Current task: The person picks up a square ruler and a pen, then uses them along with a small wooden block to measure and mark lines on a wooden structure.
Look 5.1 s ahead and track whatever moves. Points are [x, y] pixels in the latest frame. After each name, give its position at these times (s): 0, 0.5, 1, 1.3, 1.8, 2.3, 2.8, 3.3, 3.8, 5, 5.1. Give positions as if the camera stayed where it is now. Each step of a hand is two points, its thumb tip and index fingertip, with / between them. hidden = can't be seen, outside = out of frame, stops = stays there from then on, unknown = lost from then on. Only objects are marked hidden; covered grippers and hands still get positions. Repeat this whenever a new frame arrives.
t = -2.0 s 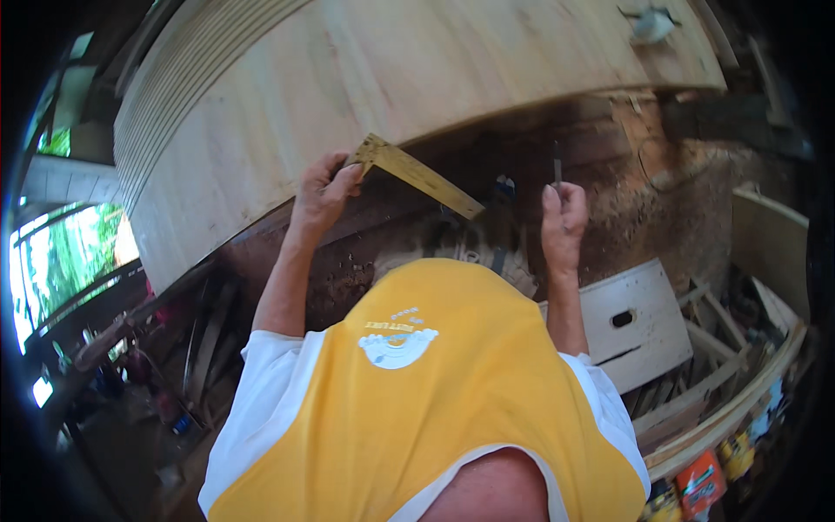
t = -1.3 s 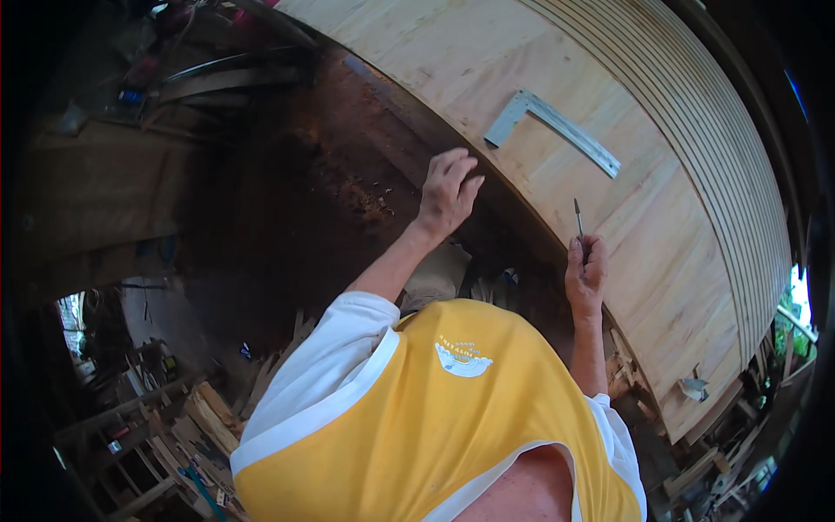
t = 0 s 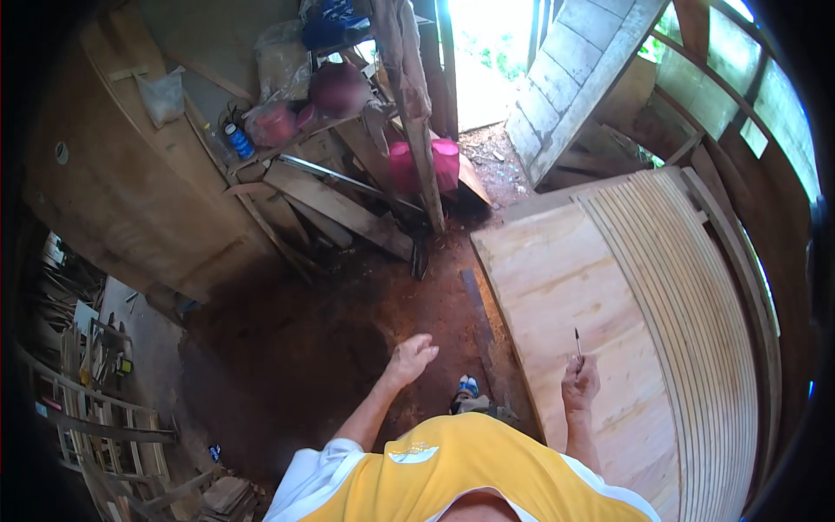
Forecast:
metal try square: [619, 514] [619, 514] [619, 514] [619, 514] [619, 514] [619, 514] [619, 514] [619, 514] [619, 514] [616, 495] [613, 497]
pen: [578, 348] [530, 228] [545, 241] [546, 240] [544, 241] [541, 245] [530, 219] [536, 370] [458, 492] outside outside
beige towel: [404, 59] [404, 59] [412, 34] [445, 19] [453, 6] [441, 23] [423, 87] stops
left hand: [434, 350]/[428, 338] [411, 132]/[394, 120] [433, 46]/[419, 43] [457, 30]/[456, 32] [467, 21]/[464, 24] [450, 36]/[448, 37] [482, 96]/[467, 79] [566, 328]/[569, 322] [577, 494]/[604, 486] [619, 466]/[630, 463] [620, 467]/[632, 463]
right hand: [575, 359]/[579, 364] [531, 236]/[536, 239] [543, 245]/[546, 249] [543, 244]/[546, 247] [542, 246]/[546, 247] [541, 249]/[544, 250] [526, 225]/[532, 230] [522, 373]/[526, 379] [450, 492]/[445, 485] outside outside

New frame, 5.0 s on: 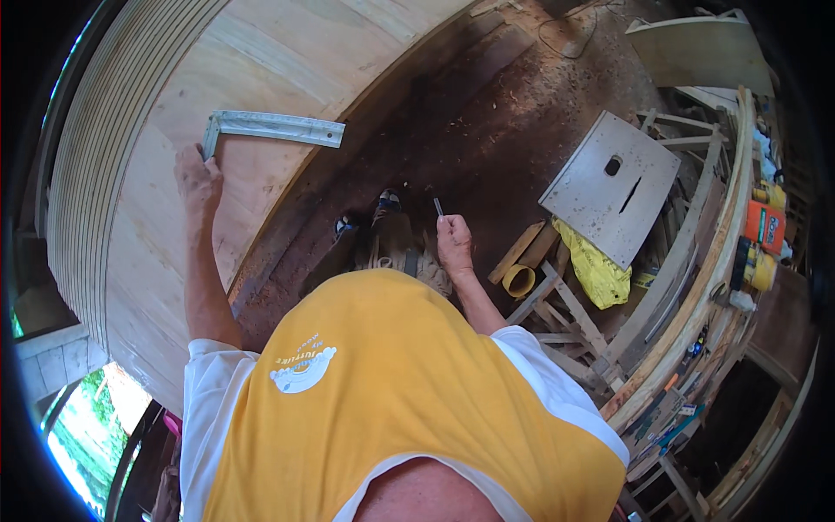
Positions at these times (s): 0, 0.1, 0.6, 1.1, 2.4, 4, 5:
metal try square: [241, 123] [245, 123] [256, 130] [255, 141] [251, 142] [344, 123] [356, 111]
pen: [438, 210] [432, 210] [431, 174] [478, 134] [455, 163] [437, 78] [419, 59]
left hand: [207, 158]/[199, 145] [207, 159]/[198, 142] [224, 173]/[226, 157] [226, 177]/[225, 162] [224, 176]/[224, 165] [306, 152]/[305, 151] [321, 143]/[323, 125]
right hand: [440, 218]/[441, 224] [436, 218]/[436, 225] [439, 182]/[440, 187] [483, 141]/[481, 147] [460, 169]/[458, 176] [428, 81]/[419, 87] [408, 64]/[405, 71]

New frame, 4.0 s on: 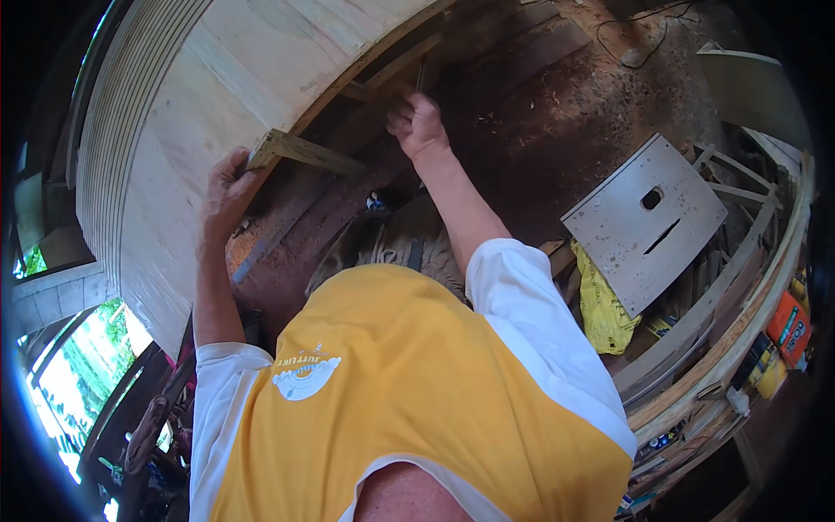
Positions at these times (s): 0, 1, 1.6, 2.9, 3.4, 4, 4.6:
metal try square: [290, 146] [301, 134] [290, 149] [324, 96] [310, 129] [350, 58] [357, 63]
pen: [420, 81] [398, 59] hidden [398, 64] [335, 95] [454, 113] [413, 128]
left hand: [261, 171]/[261, 170] [276, 161]/[279, 142] [273, 175]/[275, 157] [312, 113]/[316, 102] [297, 151]/[299, 136] [316, 86]/[318, 77] [325, 88]/[320, 85]
right hand: [408, 85]/[398, 92] [383, 66]/[379, 75] [367, 68]/[362, 76] [381, 82]/[382, 74] [353, 103]/[367, 70] [455, 126]/[447, 126] [414, 143]/[412, 145]

